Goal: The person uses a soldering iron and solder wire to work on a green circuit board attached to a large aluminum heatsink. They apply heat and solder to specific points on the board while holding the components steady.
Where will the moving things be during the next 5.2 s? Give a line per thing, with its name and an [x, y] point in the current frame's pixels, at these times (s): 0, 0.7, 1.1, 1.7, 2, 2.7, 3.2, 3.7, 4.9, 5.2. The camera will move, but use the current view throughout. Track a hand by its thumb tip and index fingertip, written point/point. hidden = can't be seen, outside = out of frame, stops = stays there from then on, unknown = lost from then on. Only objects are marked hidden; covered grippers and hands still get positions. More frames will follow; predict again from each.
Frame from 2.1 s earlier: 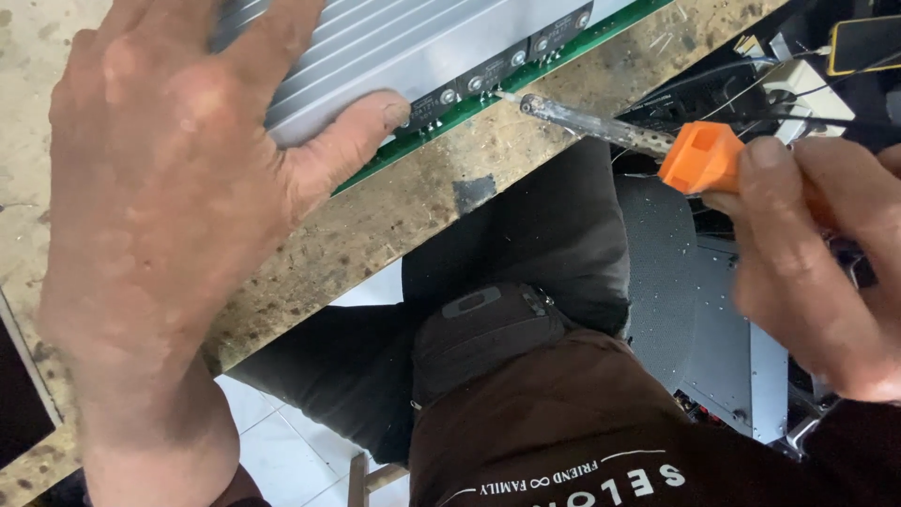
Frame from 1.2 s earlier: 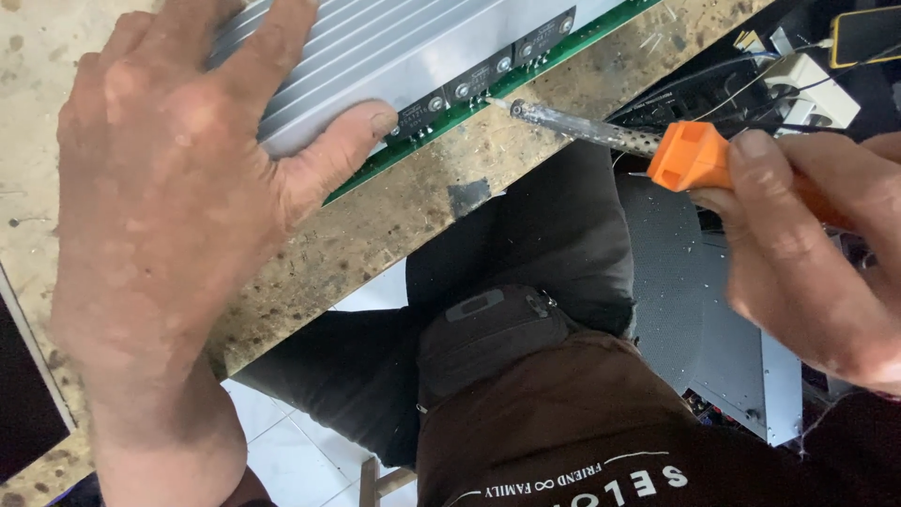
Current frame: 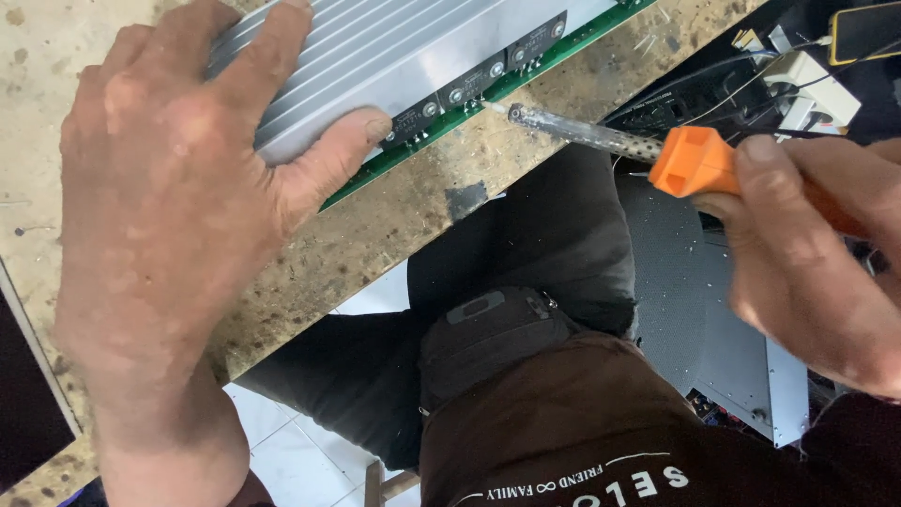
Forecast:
orange-handled soldering iron: [690, 162] [682, 169] [699, 167] [746, 107] [750, 121] [716, 150] [616, 265] [575, 247] [565, 241] [583, 249]
aluminum heatsink with green circuit board: [400, 58] [400, 58] [400, 58] [436, 50] [454, 92] [434, 207] stops
blue spool of solder wire: hidden hidden hidden hidden [215, 284] [238, 289] [459, 354] [519, 300] [500, 302] [498, 303]
left hand: [381, 120]/[295, 21] [379, 119]/[295, 19] [383, 119]/[294, 17] [376, 128]/[297, 11] [420, 172]/[340, 48] [249, 266]/[146, 233] [409, 320]/[393, 300] [495, 260]/[475, 246] [467, 258]/[461, 253] [466, 259]/[458, 255]
right hand: [715, 216]/[729, 157] [692, 211]/[720, 194] [714, 218]/[744, 156] [762, 145]/[754, 100] [762, 144]/[721, 113] [732, 166]/[735, 141] [649, 296]/[645, 257] [596, 274]/[599, 242] [580, 275]/[591, 238] [605, 278]/[608, 245]

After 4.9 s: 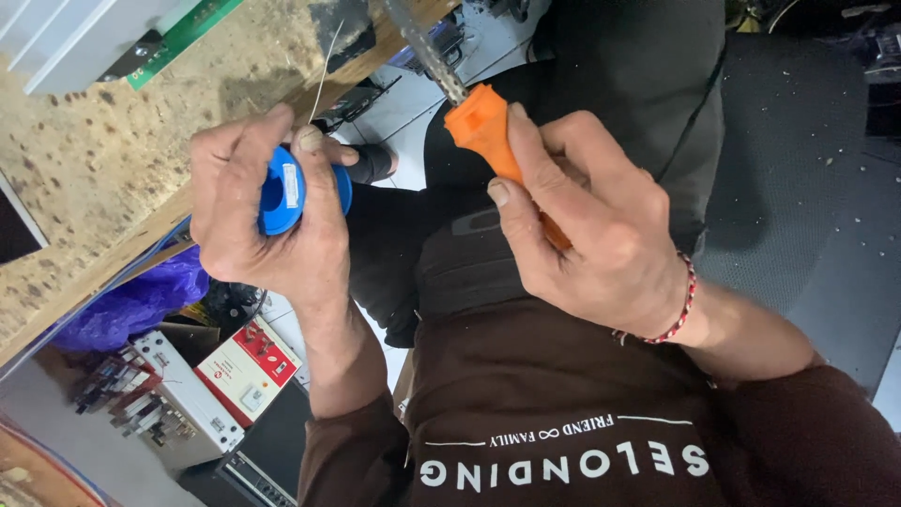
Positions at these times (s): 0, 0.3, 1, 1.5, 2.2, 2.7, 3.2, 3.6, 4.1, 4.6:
orange-handled soldering iron: [479, 118] [498, 133] [484, 116] [517, 129] [521, 102] [521, 99] [509, 96] [558, 124] [664, 91] [630, 63]
blue spool of solder wire: [300, 192] [297, 193] [300, 193] [293, 196] [291, 196] [278, 210] [277, 211] [277, 210] [345, 167] [362, 124]
left hand: [307, 127]/[291, 118] [302, 129]/[287, 120] [306, 130]/[290, 121] [299, 132]/[285, 124] [302, 126]/[290, 120] [291, 136]/[280, 130] [288, 140]/[275, 133] [288, 140]/[280, 134] [359, 80]/[344, 68] [370, 36]/[347, 19]
right hand: [507, 174]/[513, 116] [532, 182]/[535, 130] [514, 173]/[519, 117] [544, 176]/[550, 130] [557, 154]/[556, 101] [566, 155]/[560, 99] [552, 158]/[545, 97] [602, 173]/[603, 130] [695, 154]/[716, 92] [665, 94]/[683, 48]

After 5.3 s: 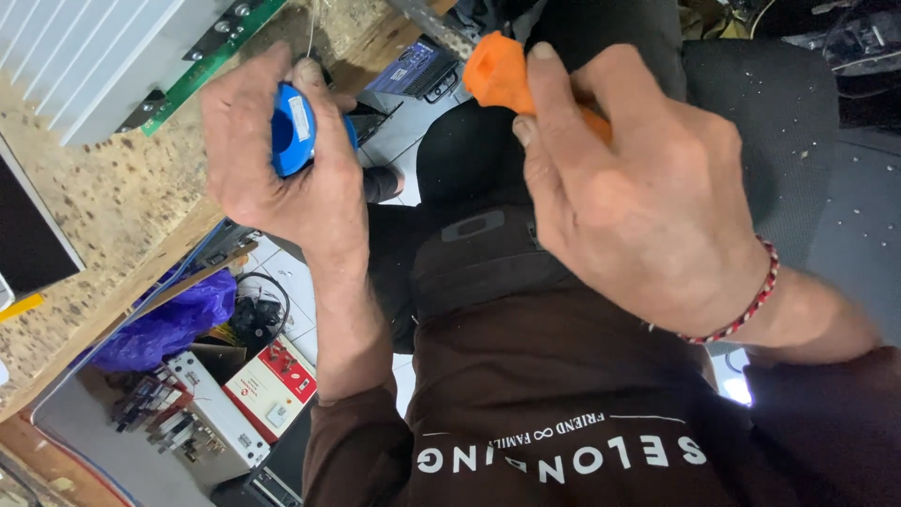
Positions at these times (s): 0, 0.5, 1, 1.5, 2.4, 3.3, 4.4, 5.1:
orange-handled soldering iron: [498, 73] [468, 99] [454, 114] [455, 111] [451, 115] [507, 125] [623, 83] [711, 51]
blue spool of solder wire: [304, 131] [307, 126] [302, 106] [299, 95] [289, 77] [278, 118] [489, 182] [469, 184]
left hand: [303, 63]/[287, 50] [302, 57]/[292, 46] [306, 42]/[294, 29] [302, 32]/[300, 24] [293, 15]/[301, 17] [281, 53]/[280, 39] [482, 182]/[492, 122] [535, 161]/[492, 137]
right hand: [531, 109]/[538, 54] [503, 152]/[505, 86] [475, 180]/[484, 112] [479, 179]/[482, 110] [479, 176]/[479, 118] [539, 180]/[541, 137] [546, 104]/[592, 81] [617, 67]/[667, 38]

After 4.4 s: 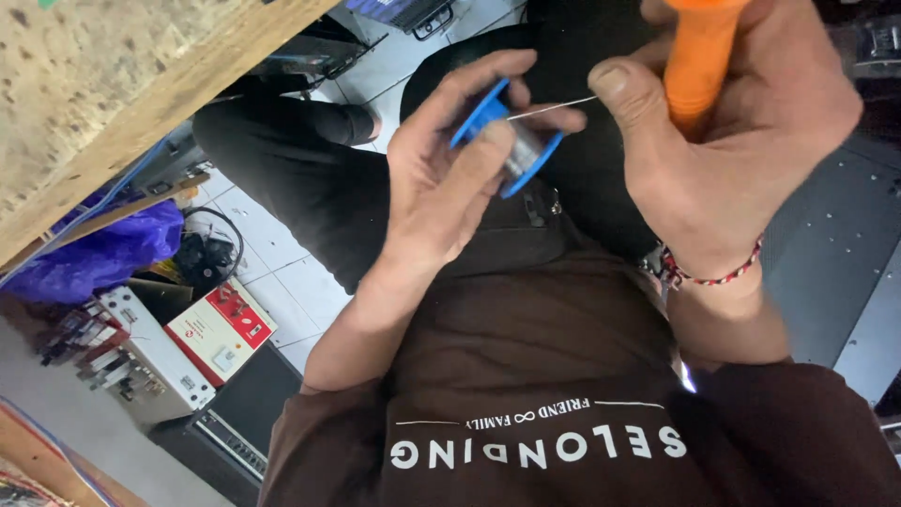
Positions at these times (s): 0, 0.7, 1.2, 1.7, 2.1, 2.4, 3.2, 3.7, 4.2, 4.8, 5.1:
orange-handled soldering iron: [704, 28] [829, 1] outside outside outside outside outside outside outside outside outside
blue spool of solder wire: [507, 138] [488, 137] [513, 125] outside outside outside outside outside outside outside outside
left hand: [500, 137]/[521, 58] [573, 118]/[533, 74] [571, 72]/[560, 27] outside outside outside outside outside outside outside outside
right hand: [596, 43]/[662, 20] [698, 5]/outside outside [775, 13]/outside outside outside outside outside outside outside outside

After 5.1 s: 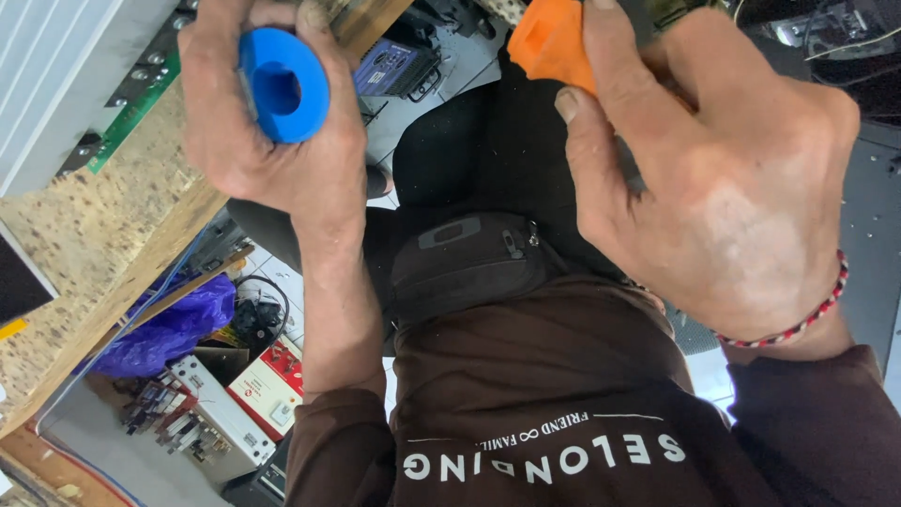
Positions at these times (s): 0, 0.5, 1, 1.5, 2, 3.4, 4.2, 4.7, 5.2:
orange-handled soldering iron: [549, 41] [538, 28] [549, 11] [583, 7] [562, 5] hidden outside outside hidden
aluminum heatsink with green circuit board: [73, 73] [73, 73] [73, 73] [73, 73] [73, 73] outside outside outside outside
blue spool of solder wire: [286, 85] [281, 71] [277, 89] [281, 88] [287, 84] outside outside outside outside
left hand: [304, 10]/outside outside [295, 12]/outside [302, 14]/outside [307, 9]/outside outside outside outside outside
right hand: [590, 73]/[591, 9] [579, 55]/outside [688, 45]/outside [722, 46]/outside [698, 40]/outside outside outside outside unknown

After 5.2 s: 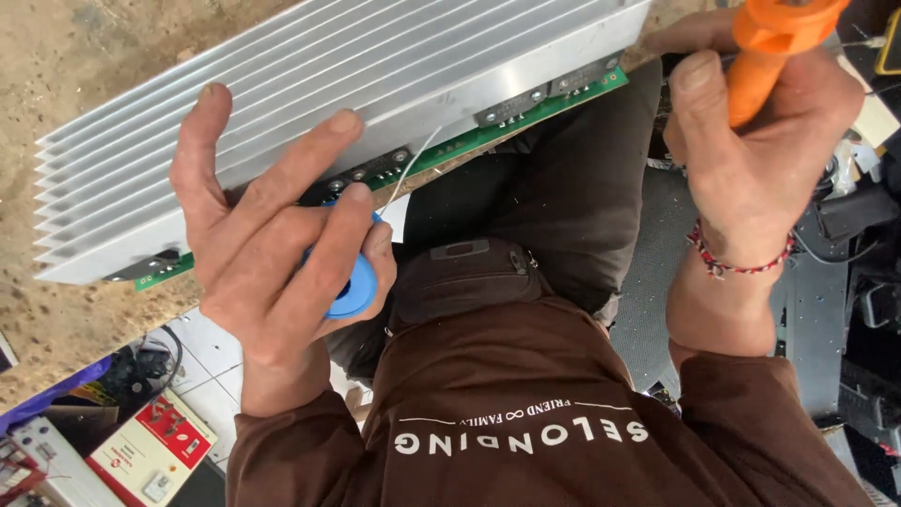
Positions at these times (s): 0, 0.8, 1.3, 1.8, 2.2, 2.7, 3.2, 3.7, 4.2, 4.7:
orange-handled soldering iron: [783, 23] [727, 3] [770, 34] [811, 65] [733, 35] [697, 11] [693, 21] [633, 24] [696, 25] [817, 41]
aluminum heatsink with green circuit board: [345, 120] [364, 112] [380, 114] [359, 136] [375, 124] [389, 132] [390, 121] [402, 95] [402, 123] [384, 133]
blue spool of solder wire: [345, 270] [353, 249] [365, 248] [354, 236] [376, 236] [409, 242] [404, 238] [389, 206] [420, 236] [451, 298]
yellow hand tool: hidden hidden hidden [679, 57] [629, 33] [609, 15] [611, 18] hidden hidden hidden
left hand: [374, 230]/[380, 208] [369, 185]/[367, 163] [375, 182]/[370, 159] [350, 171]/[358, 143] [356, 168]/[365, 136] [391, 174]/[392, 155] [391, 174]/[386, 148] [378, 128]/[374, 95] [407, 171]/[397, 152] [459, 254]/[450, 258]
right hand: [693, 51]/[652, 42] outside/[707, 51] unknown

